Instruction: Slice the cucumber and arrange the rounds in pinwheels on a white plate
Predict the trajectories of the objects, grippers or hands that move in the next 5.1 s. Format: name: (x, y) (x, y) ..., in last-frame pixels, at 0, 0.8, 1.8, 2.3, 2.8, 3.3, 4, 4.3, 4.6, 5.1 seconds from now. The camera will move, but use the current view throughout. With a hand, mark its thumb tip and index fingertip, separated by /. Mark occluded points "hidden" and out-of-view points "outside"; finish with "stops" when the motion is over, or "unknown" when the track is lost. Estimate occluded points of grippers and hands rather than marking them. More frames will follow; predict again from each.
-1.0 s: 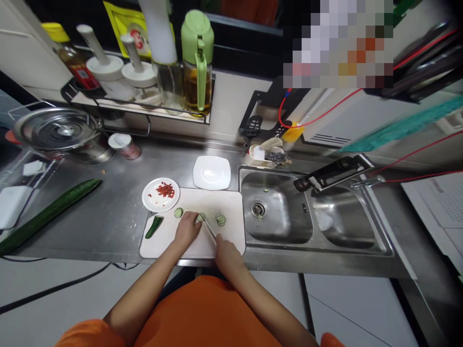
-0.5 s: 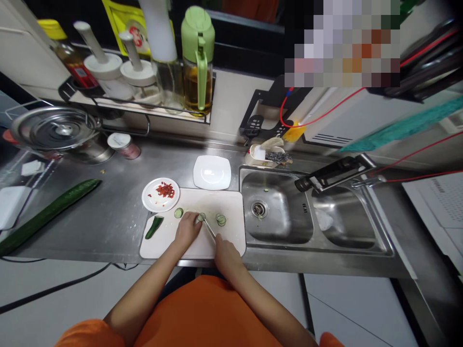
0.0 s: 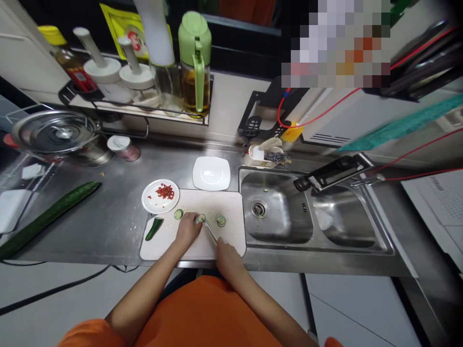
black-handled kitchen knife: (213, 236) (218, 243) (220, 243) (219, 241) (220, 242) (220, 243) (220, 239) (215, 238) (213, 236) (212, 236)
round cucumber slice: (201, 219) (183, 214) (179, 214) stops
round cucumber slice: hidden hidden hidden hidden (222, 222) (222, 221) (201, 220) stops
thin pale cucumber slice: (221, 220) (221, 220) (221, 219) (222, 214) (228, 203) stops
left hand: (199, 221)/(199, 217) (183, 212)/(182, 213) (217, 218)/(222, 217) (222, 217)/(223, 219) (221, 217)/(220, 214) (220, 219)/(222, 217) (198, 220)/(200, 216) stops
right hand: (226, 252)/(220, 242) (234, 261)/(225, 253) (234, 260)/(225, 250) (234, 259)/(226, 251) (234, 260)/(226, 251) (234, 259)/(225, 250) (232, 256)/(226, 247) (228, 255)/(221, 246) (225, 253)/(218, 242) (223, 252)/(217, 240)

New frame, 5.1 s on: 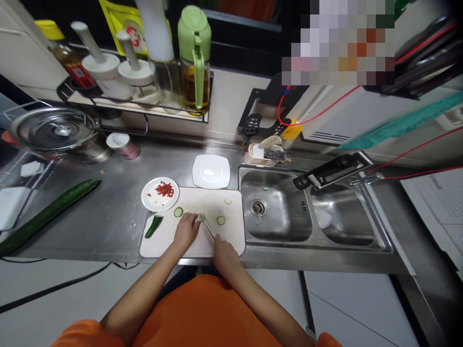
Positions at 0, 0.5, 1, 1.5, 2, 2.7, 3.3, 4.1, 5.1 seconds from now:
black-handled kitchen knife: (211, 233) (215, 240) (218, 242) (219, 242) (220, 245) (219, 243) (219, 238) (214, 233) (220, 241)
round cucumber slice: (201, 217) (201, 218) (200, 220) (179, 211) stops
round cucumber slice: (221, 220) (221, 220) (221, 220) (221, 220) (221, 221) (211, 215) (203, 216) stops
left hand: (197, 221)/(199, 216) (197, 221)/(200, 215) (195, 220)/(197, 221) (174, 214)/(175, 213) (217, 218)/(219, 216) (209, 213)/(209, 212) (200, 220)/(201, 215) stops
right hand: (223, 250)/(217, 238) (229, 257)/(221, 248) (232, 260)/(225, 253) (232, 258)/(225, 252) (234, 259)/(225, 250) (233, 259)/(225, 247) (233, 254)/(225, 247) (226, 246)/(219, 238) (232, 257)/(226, 250)

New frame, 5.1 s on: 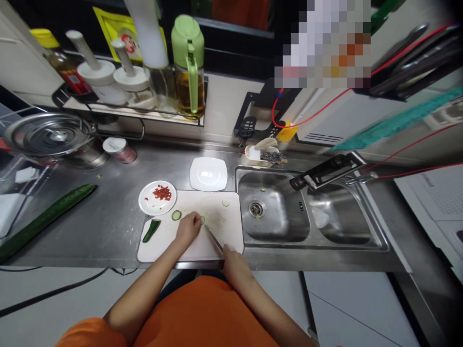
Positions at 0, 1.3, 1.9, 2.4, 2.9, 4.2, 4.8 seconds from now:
black-handled kitchen knife: (218, 244) (230, 228) (236, 219) (236, 219) (235, 230) stops
white square plate: (208, 174) (208, 174) (208, 174) (208, 174) hidden (210, 218) (209, 219)
round cucumber slice: (201, 220) (177, 215) stops
left hand: (199, 220)/(200, 220) (187, 230)/(191, 224) (188, 232)/(194, 227) (189, 233)/(195, 229) (190, 233)/(195, 230) (187, 230)/(187, 223) (185, 230)/(186, 225)
right hand: (230, 259)/(224, 252) (235, 253)/(230, 233) (235, 237)/(233, 222) (233, 233)/(231, 225) unknown

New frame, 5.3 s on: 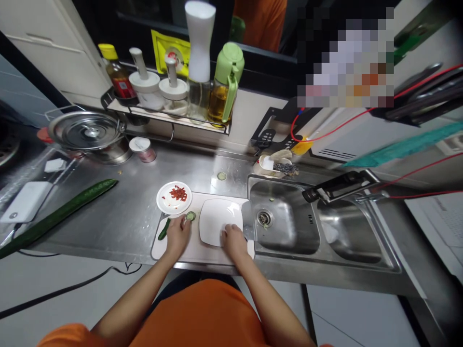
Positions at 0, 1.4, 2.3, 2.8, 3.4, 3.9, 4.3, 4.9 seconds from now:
round cucumber slice: (190, 216) (213, 213) (223, 209) stops
left hand: (188, 220)/(186, 216) (213, 204)/(213, 213) (219, 202)/(219, 201) (218, 201)/(219, 203) (216, 213)/(222, 206) (217, 213)/(222, 206) (210, 211)/(215, 204) (192, 218)/(190, 216)
right hand: (225, 231)/(225, 232) (220, 213)/(217, 213) (227, 211)/(228, 211) (226, 210)/(225, 210) (224, 222)/(221, 214) (225, 222)/(221, 213) (225, 222)/(222, 215) (223, 229)/(220, 225)

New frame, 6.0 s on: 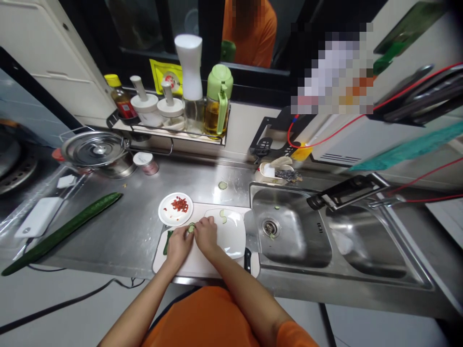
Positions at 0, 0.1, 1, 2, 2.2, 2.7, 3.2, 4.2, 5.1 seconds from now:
round cucumber slice: (191, 228) (191, 228) (208, 229) (223, 217) stops
left hand: (190, 232)/(190, 227) (190, 232)/(190, 227) (204, 224)/(210, 231) (217, 217)/(218, 215) (218, 218)/(219, 216) (218, 217)/(219, 216) (218, 217)/(219, 217) (218, 218)/(220, 218) (202, 220)/(203, 220)
right hand: (195, 227)/(196, 229) (195, 228)/(195, 230) (212, 227)/(212, 226) (229, 214)/(227, 215) (230, 214)/(227, 215) (230, 213)/(227, 215) (230, 213)/(227, 215) (228, 213)/(228, 216) (235, 220)/(233, 223)

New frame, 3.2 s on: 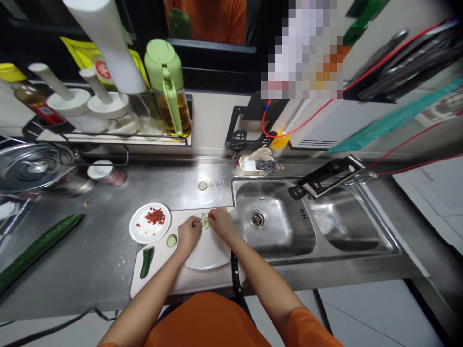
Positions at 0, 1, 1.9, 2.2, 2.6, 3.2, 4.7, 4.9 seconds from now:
round cucumber slice: hidden hidden hidden (171, 241) (171, 240) (169, 241) (213, 244) (217, 239)
left hand: (199, 223)/(201, 222) (199, 224)/(202, 222) (180, 231)/(182, 229) (167, 246)/(167, 244) (169, 244)/(170, 245) (170, 244)/(168, 243) (212, 244)/(212, 237) (216, 238)/(213, 233)
right hand: (211, 216)/(209, 218) (210, 216)/(210, 219) (218, 223)/(215, 226) (214, 241)/(212, 245) (209, 248)/(208, 251) (207, 249)/(205, 252) (217, 243)/(216, 242) (223, 237)/(223, 237)

